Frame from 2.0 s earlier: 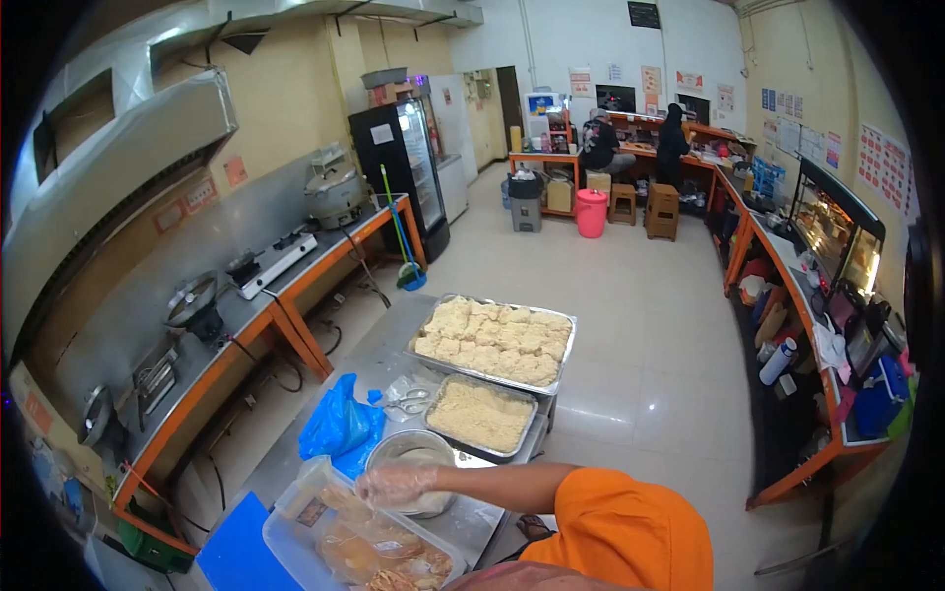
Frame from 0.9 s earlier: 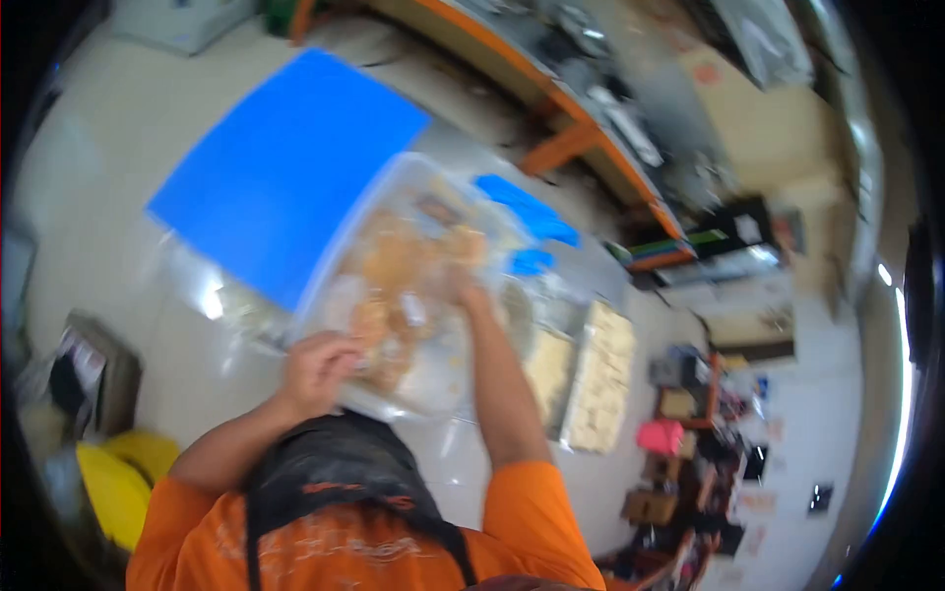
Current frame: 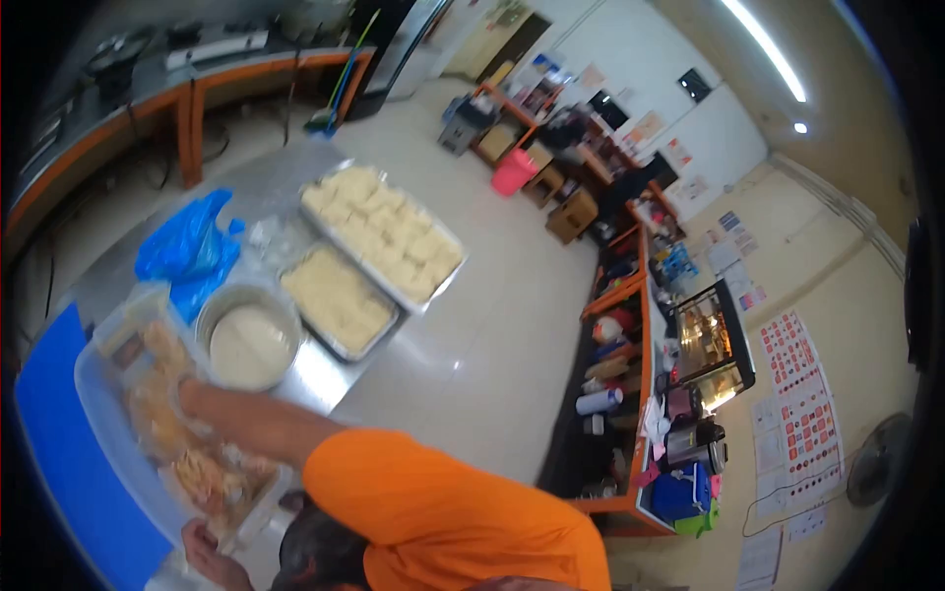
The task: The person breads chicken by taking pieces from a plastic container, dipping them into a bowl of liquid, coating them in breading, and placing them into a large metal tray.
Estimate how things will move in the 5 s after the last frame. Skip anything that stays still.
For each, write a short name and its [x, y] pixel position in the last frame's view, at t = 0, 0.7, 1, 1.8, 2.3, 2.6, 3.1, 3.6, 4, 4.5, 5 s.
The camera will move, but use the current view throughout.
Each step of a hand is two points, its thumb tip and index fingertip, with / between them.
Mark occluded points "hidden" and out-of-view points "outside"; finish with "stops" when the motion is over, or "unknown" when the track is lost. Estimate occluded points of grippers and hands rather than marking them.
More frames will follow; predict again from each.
clear plastic container: [177, 421] [138, 464] [140, 464] [139, 481] stops
clear plastic bag of chicken: [202, 414] [201, 412] [191, 418] [200, 432] [180, 462] [180, 457] [178, 463] [193, 431] [177, 460] [143, 443] [178, 463]
left hand: [186, 532]/[204, 525] [195, 541]/[200, 529] [199, 538]/[199, 533] [200, 541]/[199, 535] [201, 541]/[199, 537] [194, 547]/[197, 535] [199, 542]/[198, 535] [200, 540]/[198, 537] [203, 539]/[199, 535] [199, 545]/[198, 538] [196, 588]/[200, 554]
right hand: [167, 422]/[164, 421] [210, 415]/[204, 414] [198, 428]/[199, 418] [220, 424]/[209, 425] [194, 449]/[185, 448] [193, 451]/[181, 442] [190, 460]/[180, 452] [201, 425]/[196, 415] [191, 428]/[172, 415] [151, 397]/[138, 374] [198, 473]/[167, 456]

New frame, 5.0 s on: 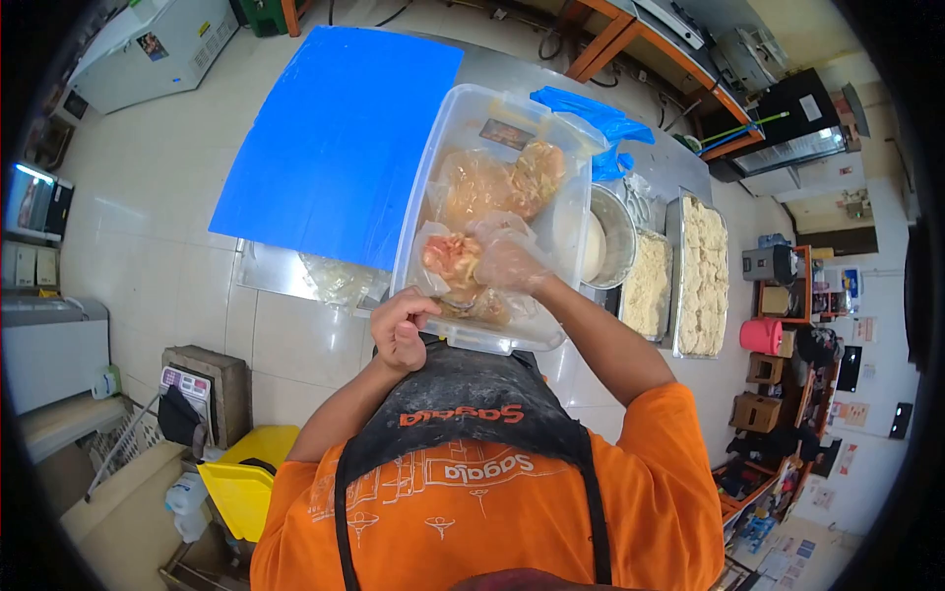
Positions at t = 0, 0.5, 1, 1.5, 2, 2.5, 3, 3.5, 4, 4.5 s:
clear plastic bag of chicken: [495, 241] [500, 249] [507, 230] [494, 219] stops
left hand: [403, 323]/[434, 308] [419, 324]/[439, 310] [428, 324]/[444, 308] [427, 328]/[442, 306] [425, 328]/[444, 308] [422, 328]/[443, 310] [427, 327]/[444, 309] stops
right hand: [481, 262]/[471, 223] [469, 283]/[467, 264] [473, 251]/[464, 227] [441, 294]/[447, 260] [459, 289]/[452, 275] [466, 271]/[451, 255] [459, 273]/[452, 238] [453, 263]/[445, 244] [457, 249]/[448, 231] [470, 240]/[460, 233]

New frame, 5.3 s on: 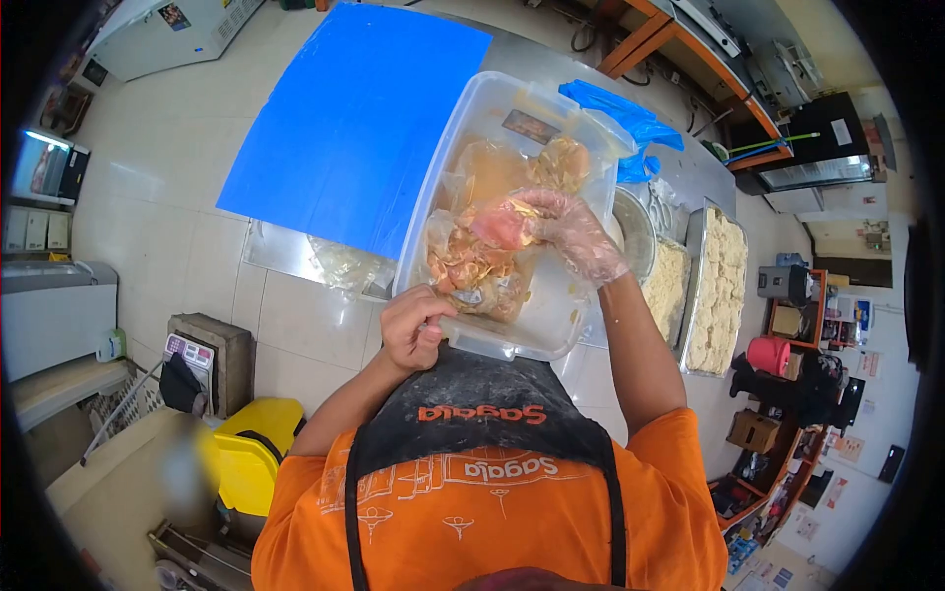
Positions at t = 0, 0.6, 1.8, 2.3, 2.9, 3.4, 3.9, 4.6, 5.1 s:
clear plastic container: [509, 214] [510, 218] [508, 218] [505, 218] [518, 216] [545, 218] [552, 222] [549, 225] [540, 226]
chicken piece: hidden hidden hidden [510, 237] [636, 231] [621, 236] [577, 257] [581, 254] [621, 244]
left hand: [439, 326]/[450, 311] [438, 326]/[450, 309] [437, 329]/[451, 310] [443, 328]/[449, 314] [443, 325]/[453, 311] [448, 303]/[458, 292] [499, 299]/[497, 288] [498, 298]/[499, 289] [504, 308]/[505, 300]
right hand: [523, 221]/[512, 205] [482, 243]/[474, 231] [482, 236]/[481, 234] [496, 251]/[497, 243] [668, 237]/[663, 225] [630, 236]/[636, 238] [590, 257]/[590, 257] [592, 242]/[597, 241] [641, 239]/[643, 240]

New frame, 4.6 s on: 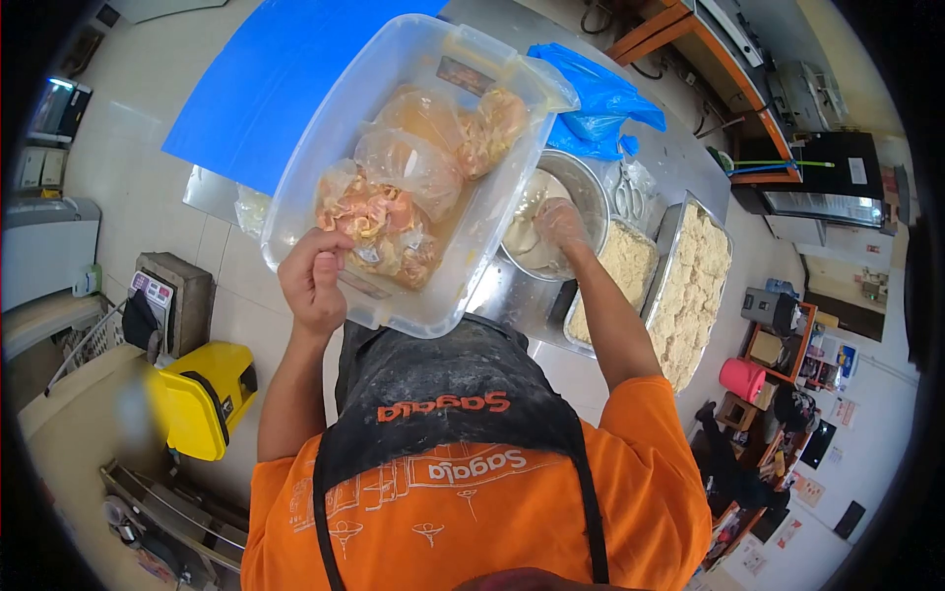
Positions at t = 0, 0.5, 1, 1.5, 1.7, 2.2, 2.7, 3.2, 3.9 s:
clear plastic container: [412, 171] [393, 170] [414, 172] [434, 175] [428, 169] stops
chicken piece: [527, 229] [561, 220] [591, 241] [637, 271] [611, 274] [611, 274] [619, 270] [629, 267] [624, 277]
left hand: [325, 249]/[348, 242] [326, 261]/[351, 255] [330, 256]/[354, 255] [301, 248]/[326, 234] [299, 242]/[323, 229] [319, 232]/[337, 228] [312, 232]/[331, 227] stops
right hand: [535, 216]/[543, 216] [578, 214]/[583, 216] [609, 239]/[617, 239] [638, 300]/[638, 291] [617, 325]/[635, 304] [622, 302]/[627, 287] [623, 298]/[623, 281] [624, 247]/[635, 249] [614, 285]/[622, 268]

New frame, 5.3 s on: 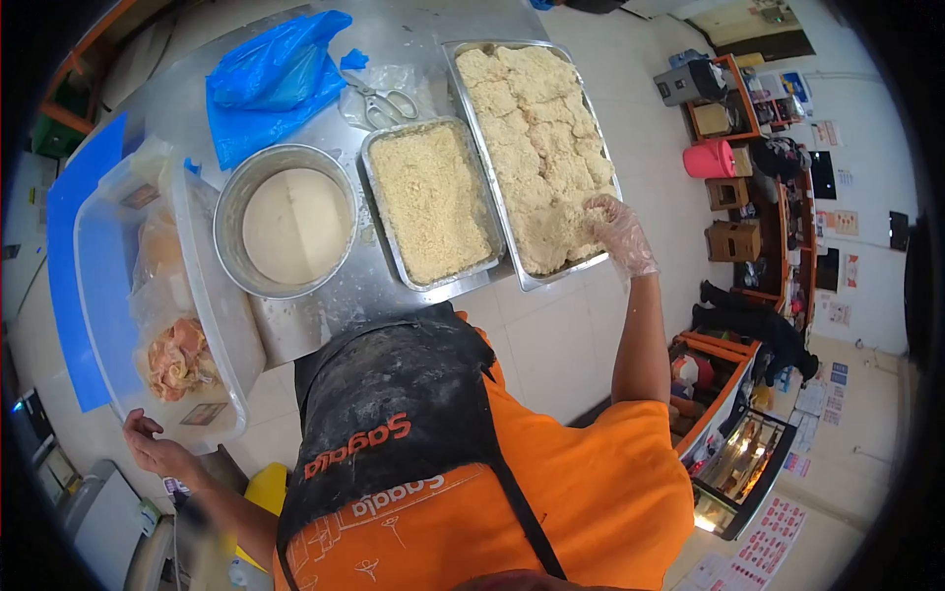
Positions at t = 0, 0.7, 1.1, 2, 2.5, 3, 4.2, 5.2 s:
clear plastic container: [165, 295] [163, 297] [152, 318] [101, 401] [95, 387] [98, 382] [100, 387] [104, 371]
left hand: [125, 432]/[137, 408] [127, 425]/[140, 404] [133, 426]/[147, 409] [139, 469]/[153, 451] [145, 476]/[159, 458] [154, 469]/[159, 462] [153, 475]/[164, 458] [153, 466]/[162, 454]
right hand: [588, 226]/[587, 212] [587, 231]/[588, 223] [568, 197]/[570, 174] [184, 330]/[168, 310] [187, 370]/[193, 363] [165, 380]/[169, 372] [214, 337]/[220, 323] [199, 319]/[208, 307]

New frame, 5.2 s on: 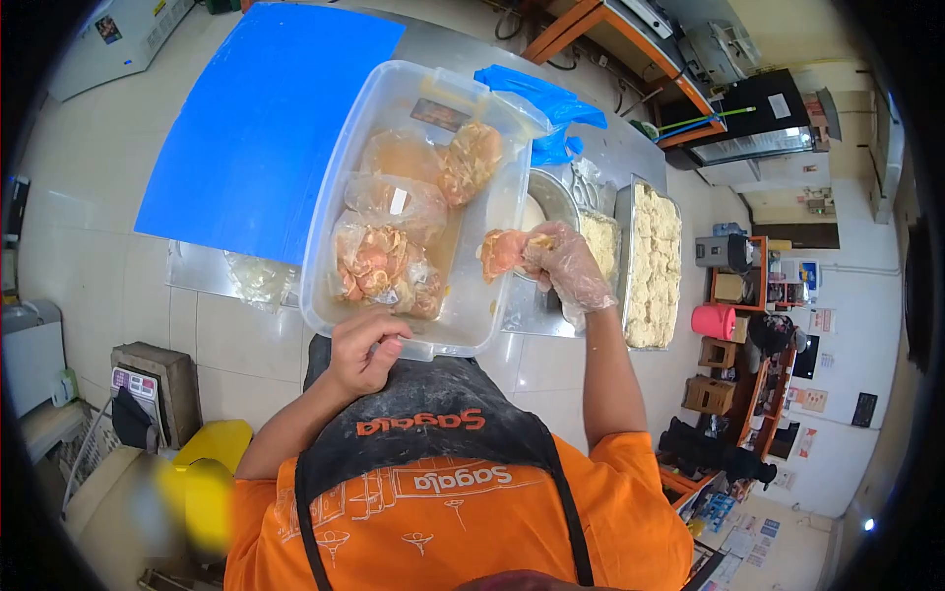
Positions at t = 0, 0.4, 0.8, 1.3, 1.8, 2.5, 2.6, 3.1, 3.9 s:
clear plastic container: [418, 210] [440, 205] [453, 201] [449, 203] [446, 205] [447, 204] [447, 205] [438, 206] [452, 211]
chicken piece: [506, 251] [504, 253] [511, 254] [604, 249] [533, 230] [526, 245] [514, 245] [532, 243] [597, 242]
left hand: [403, 339]/[404, 334] [399, 320]/[407, 324] [400, 303]/[409, 304] [398, 301]/[404, 302] [394, 298]/[400, 299] [396, 297]/[400, 294] [398, 297]/[400, 296] [400, 304]/[402, 303] [386, 289]/[397, 287]
right hand: [528, 248]/[530, 246] [534, 256]/[521, 256] [535, 262]/[520, 255] [613, 245]/[600, 243] [537, 235]/[538, 231] [547, 238]/[545, 241] [532, 237]/[536, 239] [547, 231]/[550, 235] [629, 241]/[630, 246]

